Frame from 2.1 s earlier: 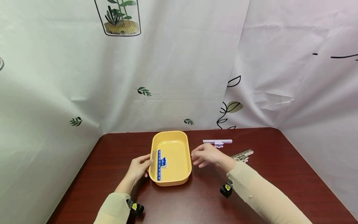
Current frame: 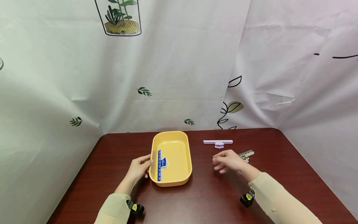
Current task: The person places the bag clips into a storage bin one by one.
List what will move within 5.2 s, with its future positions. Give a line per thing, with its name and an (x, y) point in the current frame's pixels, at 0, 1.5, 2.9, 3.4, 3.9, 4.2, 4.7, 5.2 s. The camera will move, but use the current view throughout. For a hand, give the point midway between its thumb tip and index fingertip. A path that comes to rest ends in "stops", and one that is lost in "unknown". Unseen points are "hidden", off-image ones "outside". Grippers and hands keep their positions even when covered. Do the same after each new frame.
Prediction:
right hand: (211, 161) (224, 162) (234, 162) (237, 162) (240, 163) (242, 164) (246, 165) (250, 166)

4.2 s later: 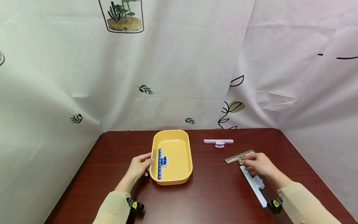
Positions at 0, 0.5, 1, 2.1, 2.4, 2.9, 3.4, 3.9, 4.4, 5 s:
right hand: (243, 164) (246, 165) (251, 166) (255, 173) (254, 176) (255, 179) (255, 181) (256, 184) (255, 181) (254, 181)

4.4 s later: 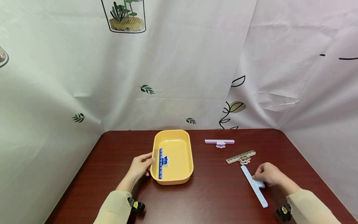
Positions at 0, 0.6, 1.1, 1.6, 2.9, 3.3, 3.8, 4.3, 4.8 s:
large light blue bag clip: (256, 185) (256, 185) (254, 184) (253, 182) (251, 181) (250, 180) (248, 178) (246, 177) (244, 175)
right hand: (256, 182) (255, 182) (254, 181) (253, 180) (253, 178) (252, 177) (250, 177) (249, 175) (247, 173)

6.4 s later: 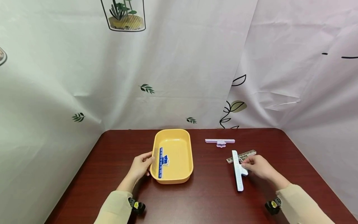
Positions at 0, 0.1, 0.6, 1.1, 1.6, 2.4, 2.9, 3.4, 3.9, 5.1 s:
large light blue bag clip: (239, 170) (239, 170) (236, 168) (234, 166) (232, 166) (229, 165) (229, 165) (227, 163) (226, 163) (222, 161)
right hand: (241, 169) (241, 169) (238, 166) (236, 164) (234, 163) (232, 163) (231, 162) (229, 161) (228, 161) (225, 158)

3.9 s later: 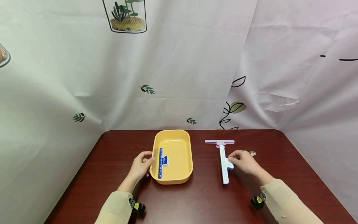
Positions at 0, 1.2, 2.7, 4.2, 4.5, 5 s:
large light blue bag clip: (225, 164) (222, 161) (216, 160) (210, 159) (209, 159) (206, 159)
right hand: (228, 161) (224, 158) (219, 157) (212, 156) (211, 156) (209, 156)

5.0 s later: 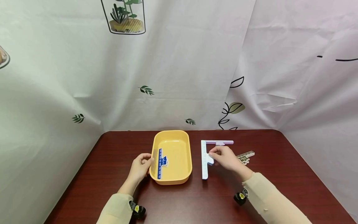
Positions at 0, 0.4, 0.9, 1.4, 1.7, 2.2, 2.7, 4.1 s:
large light blue bag clip: (205, 159) (203, 159) (201, 159) (199, 158) (197, 158) (194, 158) (192, 157) (187, 155)
right hand: (208, 156) (205, 156) (203, 156) (201, 155) (199, 155) (196, 154) (194, 153) (188, 151)

